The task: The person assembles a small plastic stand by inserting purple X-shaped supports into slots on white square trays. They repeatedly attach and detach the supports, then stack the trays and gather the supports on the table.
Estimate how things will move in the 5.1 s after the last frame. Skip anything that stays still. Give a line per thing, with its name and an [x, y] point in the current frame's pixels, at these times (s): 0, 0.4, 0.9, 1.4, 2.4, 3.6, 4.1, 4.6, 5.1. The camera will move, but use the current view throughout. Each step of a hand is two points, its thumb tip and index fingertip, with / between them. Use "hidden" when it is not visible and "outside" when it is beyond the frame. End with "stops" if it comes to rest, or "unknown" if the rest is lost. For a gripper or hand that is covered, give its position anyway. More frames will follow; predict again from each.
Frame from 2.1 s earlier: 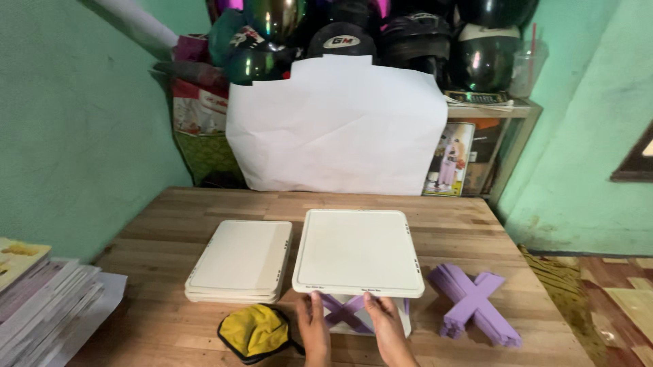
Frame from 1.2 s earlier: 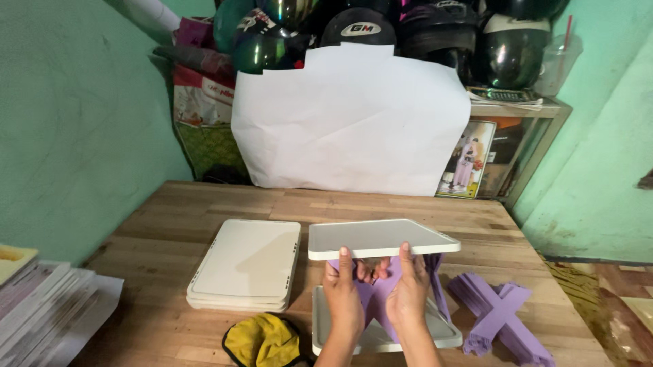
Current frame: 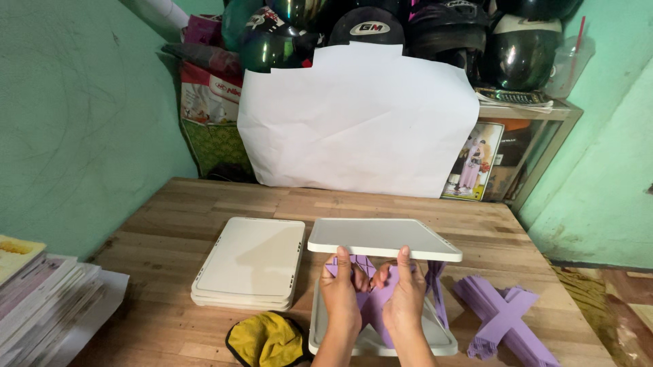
white square tray: [382, 238] [380, 238] [373, 240] [368, 244] [377, 244] [374, 246] stops
white square tray: [380, 322] [368, 321] [361, 318] [352, 312] [371, 322] [367, 322] [365, 324] [358, 324] [354, 322]
purple X-shaped support: [371, 300] [358, 298] [341, 290] [314, 282] [312, 277] [311, 276] [309, 279] [311, 283] [333, 273]
purple X-shaped support: [436, 283] [431, 292] [425, 301] [410, 312] [387, 304] [377, 311] [372, 315] [365, 315] [350, 312]
purple X-shaped support: [362, 267] [360, 261] [360, 259] hidden hidden hidden hidden hidden [417, 308]
left hand: [337, 250]/[349, 270] [329, 242]/[339, 255] [318, 232]/[323, 246] [308, 221]/[312, 235] [347, 260]/[366, 269] [342, 259]/[353, 270] [339, 258]/[344, 271] [332, 258]/[341, 269] [324, 247]/[329, 261]
right hand: [406, 248]/[396, 258] [463, 274]/[435, 268] [449, 273]/[440, 267] [419, 291]/[420, 283] [406, 262]/[398, 263] [416, 260]/[401, 268] [408, 263]/[396, 275] [409, 268]/[389, 277] [453, 283]/[446, 278]

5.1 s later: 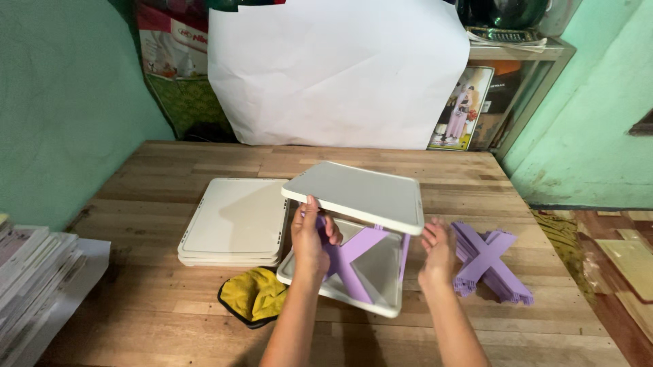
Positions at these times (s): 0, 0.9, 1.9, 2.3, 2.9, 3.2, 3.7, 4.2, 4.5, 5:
white square tray: [357, 195] [376, 183] [375, 192] [369, 194] [367, 199] [367, 199] [367, 199] [363, 198] [355, 192] [352, 192]
white square tray: [344, 267] [368, 262] [366, 270] [358, 270] [358, 273] [357, 274] [357, 273] [357, 270] [353, 264] [348, 266]
purple X-shaped support: [320, 223] [352, 208] hidden hidden [373, 217] [373, 219] [372, 218] [368, 215] [371, 218] [367, 213]
purple X-shaped support: [339, 258] [309, 228] [306, 238] [303, 238] [302, 240] [301, 240] [300, 239] [298, 238] [294, 232] [291, 226]
purple X-shaped support: [405, 250] [418, 243] [396, 255] [389, 259] [388, 261] [388, 262] [387, 262] [385, 260] [374, 255] [363, 254]
left hand: [309, 197]/[316, 211] [288, 201]/[279, 198] [358, 204]/[371, 210] [356, 203]/[368, 215] [358, 207]/[367, 216] [357, 207]/[367, 217] [356, 208]/[365, 220] [352, 209]/[361, 223] [340, 202]/[355, 211] [322, 202]/[340, 211]
right hand: [438, 226]/[432, 221] [419, 221]/[422, 225] [446, 201]/[414, 209] [438, 211]/[414, 212] [438, 214]/[411, 217] [440, 215]/[413, 218] [438, 215]/[410, 218] [436, 213]/[408, 215] [438, 207]/[400, 206] [428, 211]/[395, 202]

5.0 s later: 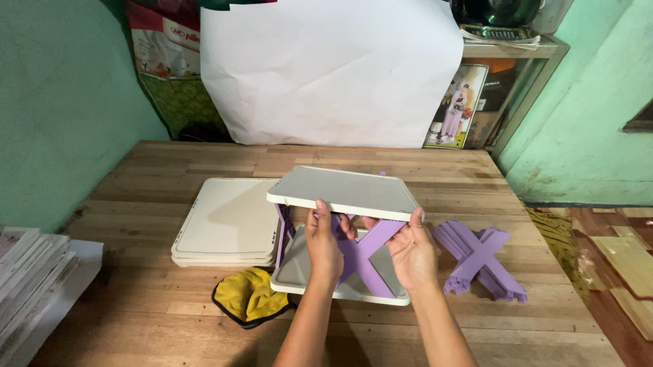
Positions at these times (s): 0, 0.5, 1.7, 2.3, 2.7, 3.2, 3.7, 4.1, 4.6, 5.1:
white square tray: [347, 192] [358, 184] [354, 190] [378, 188] [374, 187] [376, 189] [371, 152] [311, 178] [243, 191] [224, 212]
white square tray: [342, 267] [334, 263] [338, 269] [359, 246] [363, 239] stops
purple X-shaped support: [362, 213] [359, 208] [349, 221] hidden hidden hidden hidden [404, 191] stops
purple X-shaped support: [285, 226] [297, 202] [288, 220] [319, 207] [311, 186] stops
purple X-shaped support: [357, 255] [356, 234] [358, 261] [349, 246] [347, 245] stops
left hand: [317, 202]/[335, 210] [369, 217]/[359, 208] [384, 228]/[380, 232] [369, 238]/[367, 243] [367, 220]/[362, 219] [361, 219]/[355, 214] [324, 206]/[319, 186] [244, 200]/[248, 195] [189, 233]/[195, 232] [168, 240]/[172, 239]
right hand: [423, 211]/[390, 201] [420, 204]/[391, 194] [407, 217]/[393, 220] [391, 230]/[391, 226] [394, 231]/[385, 222] [422, 216]/[430, 202] [424, 200]/[424, 189] [383, 204]/[382, 192] [292, 228]/[298, 218] [264, 260]/[272, 242]

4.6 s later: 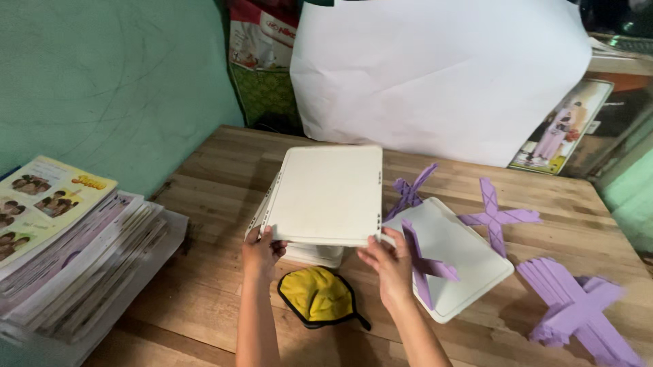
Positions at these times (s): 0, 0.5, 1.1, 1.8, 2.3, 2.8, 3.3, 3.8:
white square tray: [326, 194] [300, 209] [304, 214] stops
white square tray: [445, 257] [445, 257] [445, 257] [445, 257] [445, 257] [423, 233] [424, 235] [437, 237]
purple X-shaped support: [494, 217] [494, 217] [494, 217] [494, 217] [494, 217] [484, 269] [438, 300] [449, 308]
purple X-shaped support: [409, 194] [409, 194] [409, 194] [409, 194] [409, 194] [465, 181] [497, 222] [506, 227]
purple X-shaped support: [421, 265] [421, 265] [421, 265] [421, 265] [421, 265] [475, 211] [481, 240] [499, 250]
left hand: [268, 226]/[272, 225] [245, 227]/[248, 227] [252, 238]/[246, 237] [372, 255]/[373, 248] [404, 290]/[396, 276] [437, 265]/[414, 224] [408, 263]/[411, 229] [425, 268]/[424, 234]
right hand: [373, 241]/[379, 230] [334, 265]/[341, 247] [333, 274]/[350, 249] [408, 291]/[406, 288] [419, 296]/[421, 292] [448, 237]/[443, 229] [437, 248]/[424, 254] [423, 256]/[448, 232]

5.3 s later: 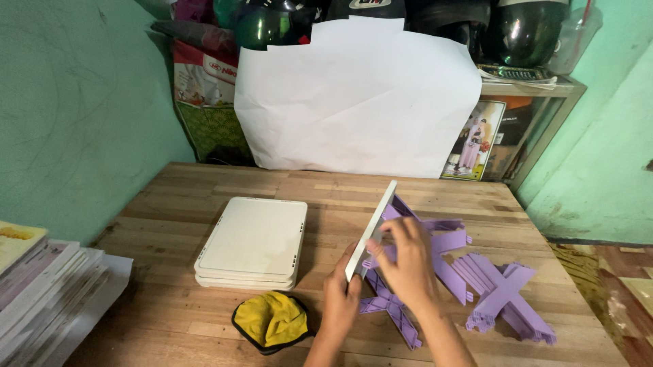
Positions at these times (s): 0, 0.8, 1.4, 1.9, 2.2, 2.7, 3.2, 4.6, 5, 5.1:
white square tray: [370, 243] [382, 232] [381, 244] [356, 247] [340, 255] [351, 251] [355, 253] [377, 260] [389, 248] [388, 247]
purple X-shaped support: [390, 303] [406, 274] [419, 253] [399, 242] [387, 226] [401, 220] [409, 219] [422, 241] hidden hidden
purple X-shaped support: [420, 224] [435, 197] [435, 200] [399, 182] [348, 176] [353, 178] [349, 183] [429, 229] [441, 242] [442, 242]
purple X-shaped support: [423, 249] [440, 272] [439, 290] [427, 286] [441, 279] [494, 259] [512, 293] stops
left hand: [355, 275]/[354, 244] [387, 280]/[370, 241] [380, 279]/[375, 248] [360, 272]/[344, 246] [342, 268]/[329, 250] [352, 272]/[335, 254] [353, 273]/[334, 256] [379, 272]/[371, 249] [380, 275]/[380, 246] [379, 281]/[380, 249]
right hand: [365, 241]/[382, 231] [389, 245]/[401, 237] [366, 260]/[379, 240] [363, 262]/[386, 249] [386, 266]/[398, 258] [454, 288]/[438, 267] [469, 308]/[467, 307] [384, 261]/[376, 253] [392, 259]/[398, 257] [395, 253]/[411, 232]

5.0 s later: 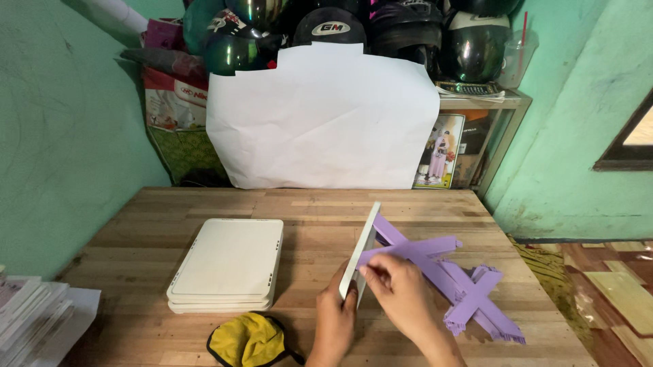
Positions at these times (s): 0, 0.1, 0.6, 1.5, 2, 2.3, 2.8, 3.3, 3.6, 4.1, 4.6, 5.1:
white square tray: [360, 260] [360, 259] [367, 256] [369, 256] [373, 259] [373, 258] [375, 260] [366, 272] [365, 258] [359, 256] [350, 255] [335, 263]
purple X-shaped support: hidden hidden hidden hidden hidden hidden [437, 243] [421, 227] [420, 231] [408, 220] [399, 214] [370, 198]
purple X-shaped support: [410, 251] [409, 250] [418, 254] [425, 259] [428, 266] [430, 263] [442, 273] [430, 297] [411, 327] [410, 321] [400, 324] [418, 305]
left hand: [352, 287]/[351, 259] [352, 292]/[352, 261] [360, 298]/[359, 265] [362, 296]/[361, 266] [363, 301]/[364, 267] [359, 301]/[364, 280] [366, 313]/[370, 277] [381, 297]/[365, 259] [359, 292]/[357, 261] [351, 282]/[363, 262] [345, 294]/[343, 264] [333, 287]/[323, 264]
right hand: [361, 271]/[367, 268] [362, 264]/[377, 243] [357, 281]/[371, 249] [350, 284]/[377, 247] [358, 291]/[382, 257] [357, 287]/[379, 259] [401, 240]/[416, 228] [373, 273]/[380, 257] [358, 266]/[355, 272] [368, 251]/[361, 292] [388, 246]/[366, 296] [377, 284]/[393, 276]

